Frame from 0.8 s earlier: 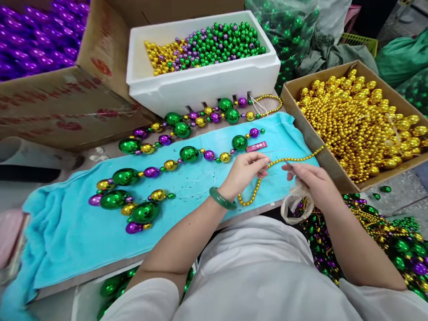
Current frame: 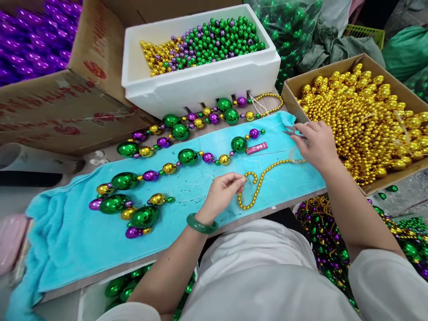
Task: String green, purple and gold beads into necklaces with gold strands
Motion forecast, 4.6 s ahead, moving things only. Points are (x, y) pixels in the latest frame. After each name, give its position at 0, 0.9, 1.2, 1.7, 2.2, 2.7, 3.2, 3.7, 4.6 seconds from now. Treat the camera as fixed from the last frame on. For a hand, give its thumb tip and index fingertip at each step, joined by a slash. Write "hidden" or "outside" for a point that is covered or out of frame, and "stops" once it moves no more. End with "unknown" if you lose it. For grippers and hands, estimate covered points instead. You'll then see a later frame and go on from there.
small gold bead strand: (263, 175) (262, 175) (262, 175) (258, 189) (265, 171) (257, 186) (254, 187) (257, 178) (258, 181)
pink thread snips: (296, 133) (285, 146) stops
cream cord loop: (297, 156) (289, 153) stops
left hand: (248, 179)/(247, 183) (241, 177)/(240, 180) (261, 199)/(267, 203) (250, 170)/(255, 170) (253, 162)/(254, 165) (253, 170)/(254, 170) (252, 178)/(252, 179) (252, 175)/(253, 177) (256, 175)/(255, 177)
right hand: (291, 139)/(290, 132) (291, 191)/(291, 195) (319, 204)/(318, 205) (253, 181)/(256, 180) (274, 173)/(276, 176) (251, 173)/(254, 176) (251, 176)/(247, 169) (262, 158)/(264, 162) (253, 167)/(254, 170)

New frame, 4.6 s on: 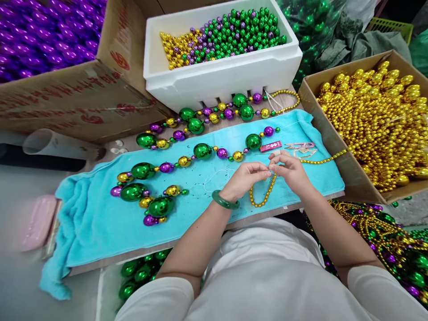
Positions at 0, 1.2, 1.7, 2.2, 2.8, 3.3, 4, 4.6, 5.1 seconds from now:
small gold bead strand: (274, 179) (274, 180) (279, 172) (273, 185) (270, 190) (267, 195) (218, 198) (210, 204) (210, 204)
left hand: (272, 174)/(271, 176) (267, 165)/(266, 169) (262, 171)/(260, 174) (212, 179)/(211, 181) (213, 170)/(215, 164) (284, 176)/(284, 183) (281, 175)/(282, 183) (287, 178)/(288, 186) (283, 180)/(285, 187)
right hand: (270, 166)/(270, 168) (270, 166)/(269, 167) (280, 158)/(281, 164) (297, 164)/(291, 163) (285, 176)/(280, 174) (300, 166)/(300, 166) (311, 154)/(314, 153) (297, 179)/(296, 175) (293, 179)/(289, 161)

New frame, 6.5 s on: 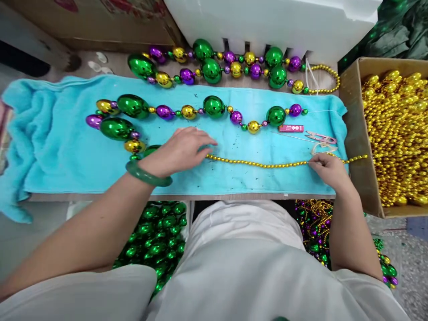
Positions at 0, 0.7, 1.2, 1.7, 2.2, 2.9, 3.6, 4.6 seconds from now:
small gold bead strand: (274, 166) (258, 168) (261, 164) (267, 164) (273, 163) (280, 161) (282, 161) (288, 161)
left hand: (216, 148)/(219, 146) (210, 161)/(213, 160) (216, 164)/(218, 160) (224, 164)/(227, 160) (233, 163)/(234, 160) (237, 161)/(237, 158) (254, 165)/(255, 159) (269, 165)/(269, 159)

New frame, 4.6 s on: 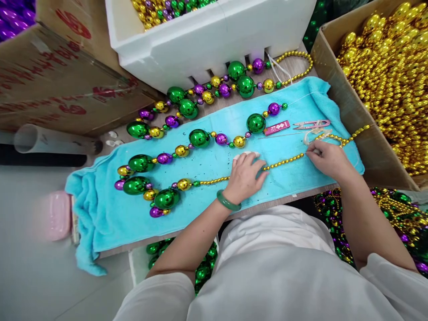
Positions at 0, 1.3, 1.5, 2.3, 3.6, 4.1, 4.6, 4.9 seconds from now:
small gold bead strand: (281, 163) (279, 163) (281, 161) (245, 172) (261, 171) (263, 170) (267, 169) (267, 169)
left hand: (266, 173)/(265, 166) (281, 165)/(279, 162) (283, 164)/(281, 160) (292, 161)/(291, 157) (210, 186)/(213, 183) (218, 186)/(219, 181) (223, 185)/(225, 179) (221, 185)/(223, 180)
right hand: (310, 154)/(309, 155) (310, 152)/(307, 153) (311, 152)/(307, 152) (311, 151)/(307, 152) (317, 154)/(319, 152) unknown

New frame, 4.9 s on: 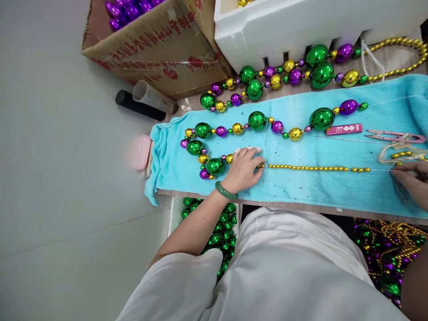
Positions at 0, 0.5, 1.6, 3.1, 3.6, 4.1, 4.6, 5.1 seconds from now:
small gold bead strand: (314, 169) (316, 168) (320, 167) (320, 166) (324, 165) (285, 162) (289, 162) (289, 162)
left hand: (263, 169)/(265, 165) (269, 169)/(269, 166) (282, 169)/(282, 165) (314, 170)/(313, 166) (325, 170)/(324, 164) (329, 170)/(328, 161) (343, 170)/(339, 162) (352, 170)/(349, 161)
right hand: (393, 175)/(397, 173) (394, 174)/(393, 170) (393, 172)/(389, 169) (394, 169)/(386, 169) (395, 168)/(385, 167) (398, 167)/(387, 166) stops

